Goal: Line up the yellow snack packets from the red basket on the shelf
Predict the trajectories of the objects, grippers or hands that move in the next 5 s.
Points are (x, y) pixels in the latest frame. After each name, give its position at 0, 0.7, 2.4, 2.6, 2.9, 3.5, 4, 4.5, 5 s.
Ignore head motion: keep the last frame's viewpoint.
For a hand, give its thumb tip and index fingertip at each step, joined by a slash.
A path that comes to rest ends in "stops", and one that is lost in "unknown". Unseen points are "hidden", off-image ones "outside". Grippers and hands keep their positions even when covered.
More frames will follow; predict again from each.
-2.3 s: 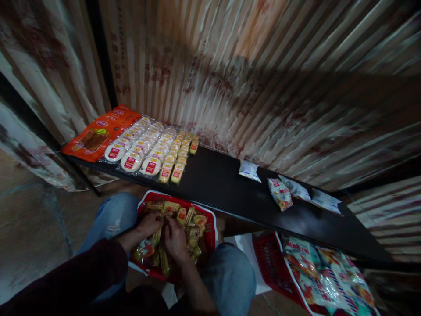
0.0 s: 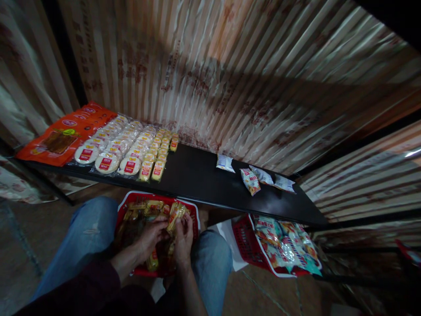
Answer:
yellow snack packet: (176, 216) (175, 215) (177, 210) (178, 209) (179, 207) (182, 200) (181, 189) (185, 179) (186, 166)
left hand: (170, 225)/(167, 223) (172, 219)/(171, 220) (174, 214)/(178, 212) unknown
right hand: (179, 220)/(182, 212) (179, 219)/(180, 215) (182, 221)/(181, 214) (182, 220)/(183, 213) (183, 219)/(183, 213) (182, 217)/(183, 210) (181, 202)/(183, 197) (184, 186)/(184, 184) (186, 171)/(186, 169)

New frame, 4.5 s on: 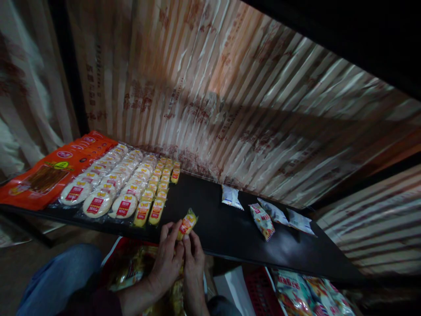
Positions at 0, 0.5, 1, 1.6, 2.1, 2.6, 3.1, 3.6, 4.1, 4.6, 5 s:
yellow snack packet: (187, 225) (187, 206) (184, 194) (179, 186) (177, 183) stops
left hand: (180, 243)/(182, 222) (183, 221)/(184, 209) (182, 209)/(183, 201) (182, 203)/(180, 193) (181, 201)/(179, 192) (181, 199)/(179, 191) (180, 197)/(178, 189) unknown
right hand: (186, 237)/(185, 230) (188, 214)/(187, 208) (183, 202)/(184, 196) (180, 193)/(180, 188) (178, 191)/(179, 187) (178, 189)/(178, 189) (179, 189)/(178, 190) (178, 189)/(179, 186) stops

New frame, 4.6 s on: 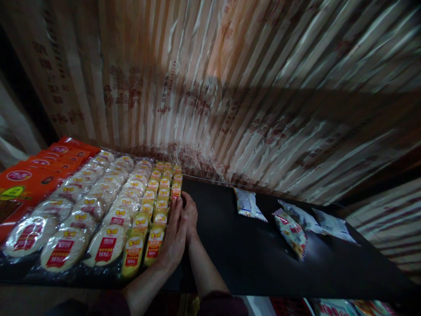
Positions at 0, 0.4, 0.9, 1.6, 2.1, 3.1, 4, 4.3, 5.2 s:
yellow snack packet: hidden hidden hidden hidden hidden (180, 308) outside outside outside
left hand: (185, 215)/(181, 201) (187, 218)/(182, 204) (188, 232)/(186, 217) outside/(191, 282) outside outside/(171, 304) outside outside outside
right hand: (179, 199)/(180, 193) (181, 203)/(183, 195) (183, 219)/(181, 208) (185, 275)/(177, 261) outside outside/(180, 306) outside/(180, 309) outside/(180, 311) outside

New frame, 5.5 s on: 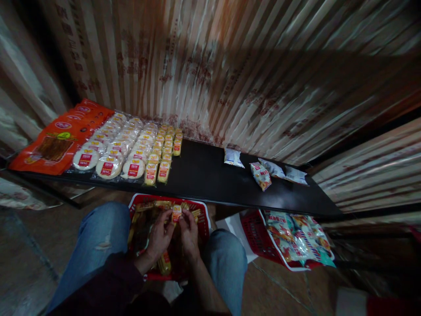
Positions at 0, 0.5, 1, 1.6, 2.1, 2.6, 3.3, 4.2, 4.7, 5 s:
yellow snack packet: (176, 214) (176, 216) (178, 213) (177, 214) (177, 217) (179, 219) (179, 215) (182, 212) (185, 211) (186, 197)
left hand: (172, 222)/(174, 212) (175, 221)/(175, 213) (177, 221)/(175, 212) (176, 222)/(176, 215) (175, 225)/(174, 218) (176, 224)/(178, 220) (179, 220)/(177, 217) (177, 229)/(181, 214) (178, 223)/(181, 212) (180, 209)/(182, 200)
right hand: (181, 217)/(182, 210) (183, 217)/(181, 211) (185, 216)/(182, 209) (188, 217)/(186, 212) (188, 218)/(185, 212) (190, 218)/(187, 213) (188, 219)/(184, 214) (183, 218)/(180, 213) (187, 215)/(188, 206) (188, 204)/(190, 195)

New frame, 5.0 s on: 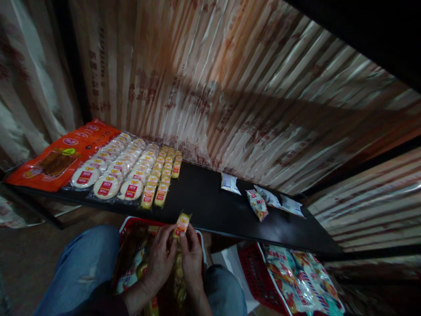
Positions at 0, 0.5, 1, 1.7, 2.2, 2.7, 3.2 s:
yellow snack packet: (182, 225) (184, 204) (184, 192) (181, 180) (179, 176) stops
left hand: (174, 239)/(177, 228) (175, 219)/(180, 209) (181, 208)/(183, 197) (184, 194)/(184, 186) (184, 190)/(181, 182) stops
right hand: (183, 233)/(185, 222) (184, 212)/(187, 205) (185, 199)/(187, 192) (183, 185)/(184, 179) (180, 183)/(181, 176) (180, 184)/(180, 180) (185, 178)/(182, 175)

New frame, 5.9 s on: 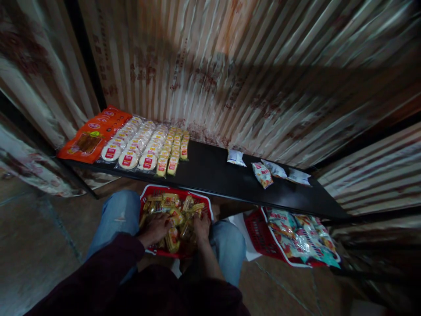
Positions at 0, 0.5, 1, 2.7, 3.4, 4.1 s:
left hand: (169, 221)/(170, 217) (160, 213)/(159, 206) (171, 238)/(179, 221) (170, 228)/(174, 214) (168, 224)/(173, 214) (179, 218)/(176, 215)

